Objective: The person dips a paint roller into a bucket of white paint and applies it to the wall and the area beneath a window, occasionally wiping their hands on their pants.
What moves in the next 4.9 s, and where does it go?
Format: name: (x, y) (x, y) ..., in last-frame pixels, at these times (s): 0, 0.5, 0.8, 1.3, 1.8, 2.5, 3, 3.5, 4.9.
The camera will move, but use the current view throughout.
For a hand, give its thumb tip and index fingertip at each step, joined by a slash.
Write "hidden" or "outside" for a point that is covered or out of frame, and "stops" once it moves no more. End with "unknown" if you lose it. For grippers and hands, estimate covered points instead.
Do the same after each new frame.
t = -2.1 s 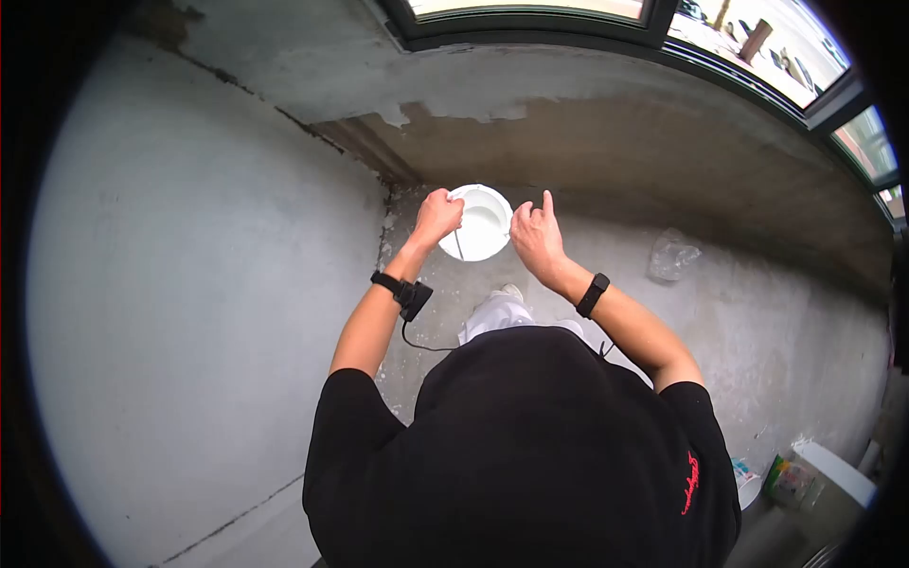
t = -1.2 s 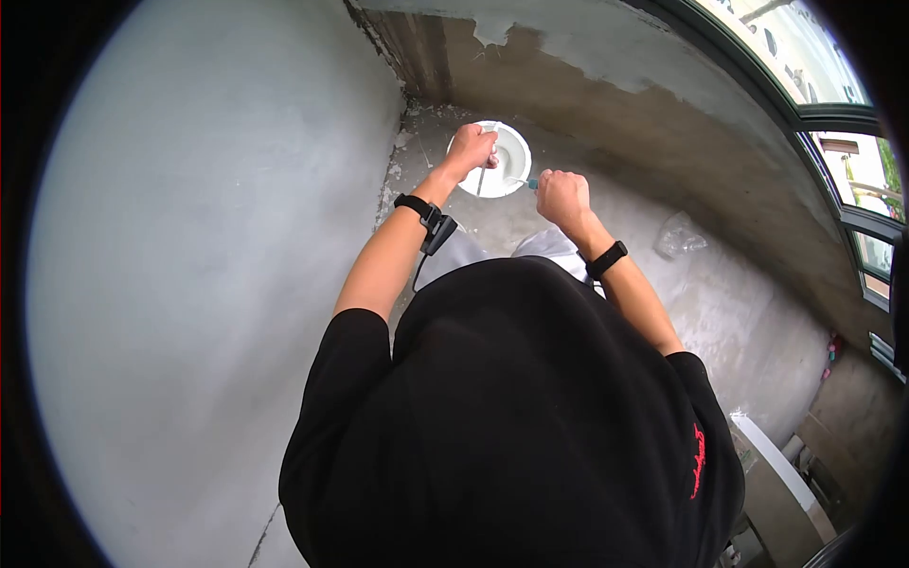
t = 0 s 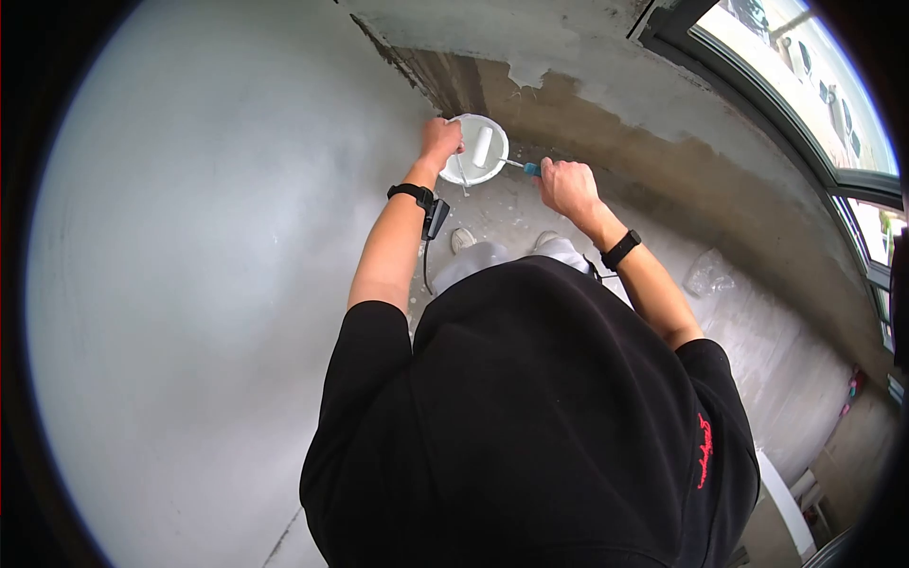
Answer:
small paint roller with blue handle: (513, 163) (532, 167) (522, 170) (510, 165) (509, 162) (509, 165) (503, 163) (512, 153) (518, 156)
left hand: (457, 124)/(461, 133) (467, 125)/(470, 136) (465, 125)/(467, 137) (463, 118)/(460, 122) (463, 115)/(466, 122) (468, 117)/(468, 122) stops
right hand: (539, 177)/(554, 176) (561, 184)/(576, 185) (554, 189)/(571, 190) (534, 186)/(551, 186) (533, 185)/(551, 185) (532, 189)/(549, 189) (530, 186)/(546, 186) (538, 175)/(555, 177) (545, 177)/(562, 178)

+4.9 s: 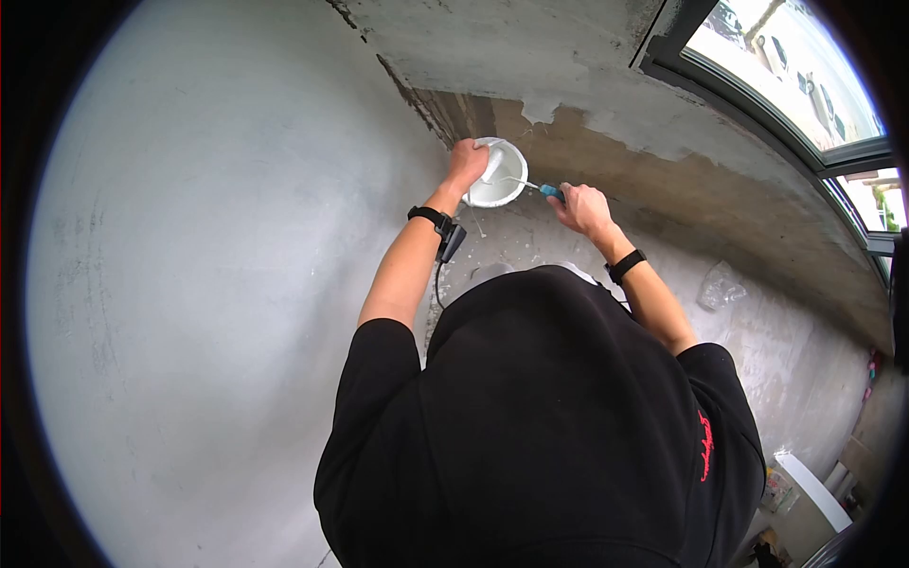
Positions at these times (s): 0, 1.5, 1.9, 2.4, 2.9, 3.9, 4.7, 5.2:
white paint bucket: (493, 173) (489, 174) (478, 176) (472, 166) (459, 182) (461, 184) (454, 185) (444, 189)
small paint roller with blue handle: (527, 183) (523, 182) (549, 177) (573, 132) (582, 120) (585, 118) (618, 104) (543, 104)
left hand: (485, 148)/(482, 153) (481, 145)/(476, 154) (468, 147)/(470, 155) (457, 145)/(459, 155) (443, 161)/(444, 171) (444, 168)/(446, 179) (439, 168)/(442, 180) (440, 174)/(440, 185)
right hand: (553, 200)/(568, 200) (549, 200)/(564, 198) (579, 204)/(594, 205) (575, 159)/(587, 171) (579, 137)/(586, 152) (585, 133)/(591, 147) (622, 128)/(630, 145) (569, 123)/(579, 123)

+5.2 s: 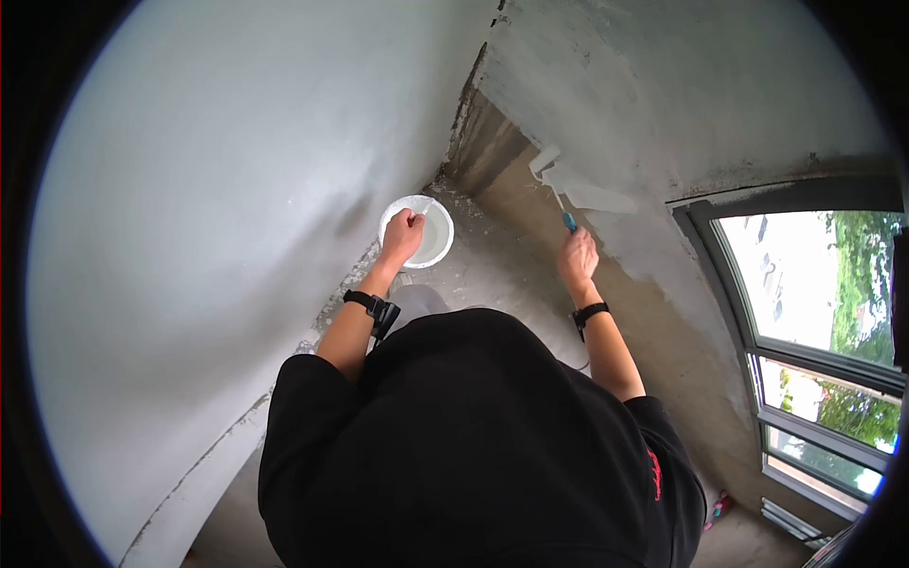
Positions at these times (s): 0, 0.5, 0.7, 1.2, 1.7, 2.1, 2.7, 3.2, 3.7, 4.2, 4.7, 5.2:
white paint bucket: (418, 231) (407, 254) (401, 256) (393, 251) (406, 256) (429, 262) (485, 267) (498, 276) (451, 255) (393, 256) (397, 248) (441, 246)
small paint roller with blue handle: (558, 199) (488, 124) (482, 122) (485, 124) (520, 160) (570, 211) (632, 278) (627, 263) (567, 183) (497, 120) (527, 148) (595, 231)
left hand: (423, 215)/(416, 224) (411, 242)/(405, 251) (405, 244)/(400, 253) (391, 244)/(388, 251) (402, 248)/(396, 257) (425, 250)/(419, 259) (479, 251)/(474, 259) (490, 258)/(485, 267) (443, 242)/(437, 253) (392, 245)/(388, 253) (398, 239)/(393, 247) (436, 230)/(430, 240)
right hand: (569, 232)/(577, 236) (498, 155)/(504, 155) (485, 153)/(493, 152) (486, 154)/(492, 157) (517, 195)/(524, 197) (564, 243)/(570, 249) (620, 310)/(624, 314) (622, 293)/(628, 293) (570, 223)/(574, 221) (508, 156)/(515, 149) (539, 184)/(543, 185) (593, 264)/(600, 265)

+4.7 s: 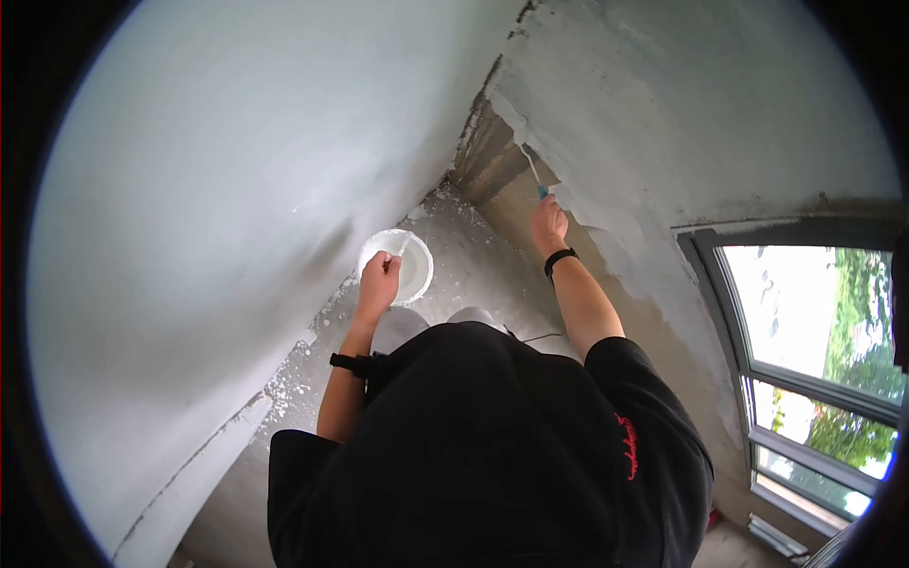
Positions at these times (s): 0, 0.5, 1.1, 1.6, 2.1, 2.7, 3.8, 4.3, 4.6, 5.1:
white paint bucket: (396, 267) (440, 268) (460, 277) (434, 272) (399, 271) (399, 261) (455, 277) (455, 275) (465, 272) (469, 282)
small paint roller with blue handle: (533, 166) (597, 253) (605, 293) (566, 245) (508, 180) (552, 238) (614, 266) (633, 273) (651, 283) (606, 269)
left hand: (398, 258)/(392, 266) (436, 251)/(430, 261) (457, 260)/(451, 270) (432, 260)/(426, 268) (395, 262)/(391, 270) (396, 254)/(391, 262) (455, 264)/(447, 271) (456, 259)/(448, 266) (464, 257)/(456, 263) (468, 266)/(459, 273)
right hand: (543, 204)/(547, 204) (594, 287)/(600, 288) (598, 324)/(603, 328) (558, 272)/(561, 280) (510, 202)/(508, 217) (537, 245)/(523, 258) (604, 279)/(585, 295) (618, 291)/(598, 306) (636, 305)/(615, 319) (598, 280)/(580, 294)

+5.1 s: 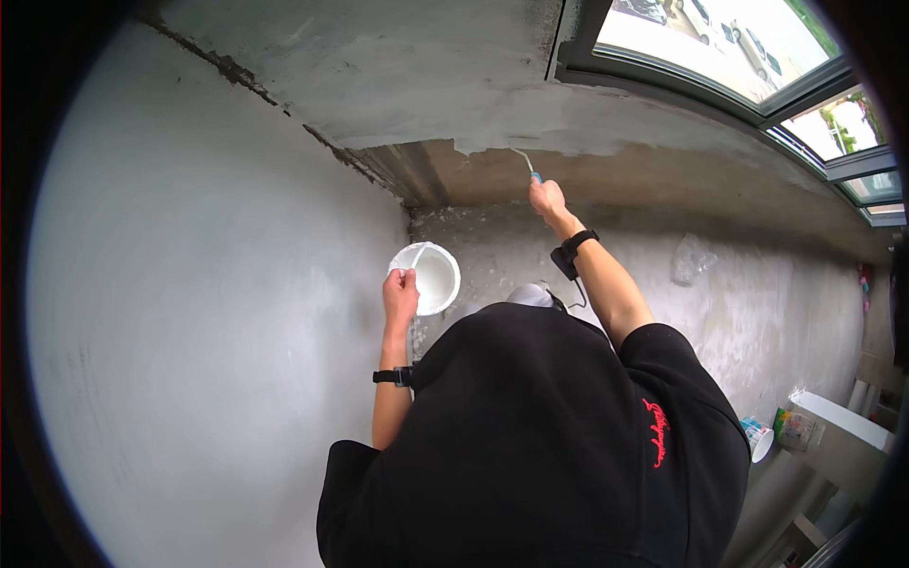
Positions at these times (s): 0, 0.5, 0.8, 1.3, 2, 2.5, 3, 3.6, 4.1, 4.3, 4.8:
white paint bucket: (425, 278) (424, 283) (420, 282) (419, 285) (425, 277) (433, 270) (436, 269) (445, 268) (449, 272) (451, 272) (464, 264)
small paint roller with blue handle: (530, 163) (510, 156) (491, 164) (523, 157) (514, 164) (569, 140) (555, 162) (596, 136) (558, 166) (567, 164) (607, 150)
left hand: (412, 269)/(413, 278) (412, 273)/(413, 284) (409, 276)/(410, 286) (407, 276)/(409, 285) (413, 267)/(414, 277) (420, 261)/(420, 271) (425, 260)/(424, 268) (435, 259)/(431, 268) (435, 264)/(433, 273) (436, 263)/(434, 272) (448, 255)/(447, 266)
right hand: (530, 178)/(532, 201) (512, 178)/(521, 200) (493, 172)/(494, 191) (527, 180)/(526, 200) (513, 169)/(515, 189) (572, 169)/(569, 193) (560, 177)/(564, 196) (599, 170)/(596, 190) (558, 181)/(561, 197) (568, 184)/(567, 202) (610, 180)/(604, 195)

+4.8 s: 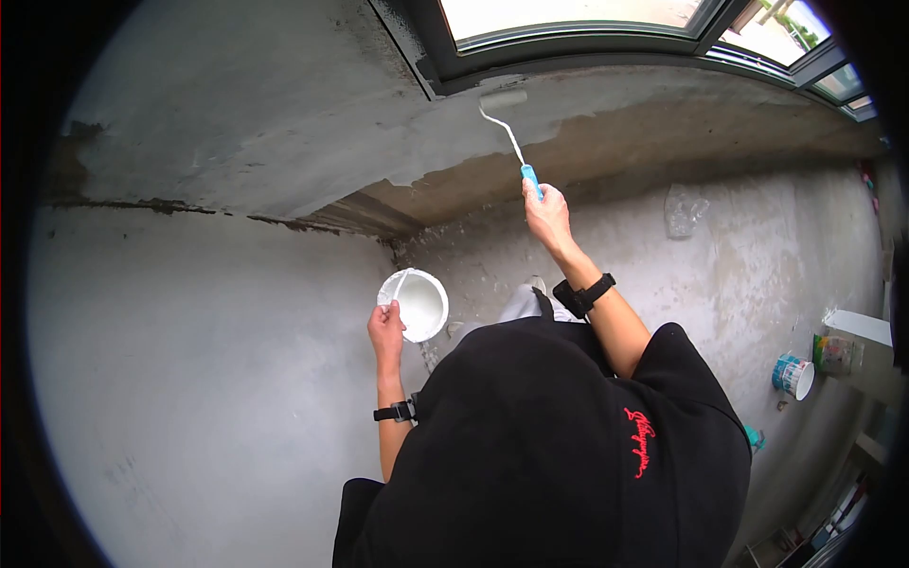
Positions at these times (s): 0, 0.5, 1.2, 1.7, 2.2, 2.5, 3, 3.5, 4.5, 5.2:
white paint bucket: (413, 305) (433, 294) (405, 306) (388, 304) (413, 286) (433, 272) (435, 272) (419, 278) (445, 267) (438, 272)
small paint roller with blue handle: (517, 148) (502, 173) (537, 137) (529, 159) (535, 165) (532, 167) (521, 162) (533, 139) (539, 125) (521, 147)
left hand: (395, 302)/(398, 311) (413, 292)/(415, 302) (405, 294)/(404, 304) (382, 295)/(386, 306) (387, 282)/(395, 295) (404, 272)/(412, 283) (420, 264)/(425, 276) (410, 266)/(415, 276) (424, 258)/(432, 269) (419, 261)/(426, 273)
right hand: (527, 181)/(530, 195) (506, 179)/(511, 198) (548, 168)/(552, 189) (537, 166)/(538, 181) (542, 173)/(547, 190) (538, 182)/(546, 197) (530, 181)/(541, 198) (541, 177)/(553, 192) (554, 161)/(556, 178) (537, 170)/(547, 190)

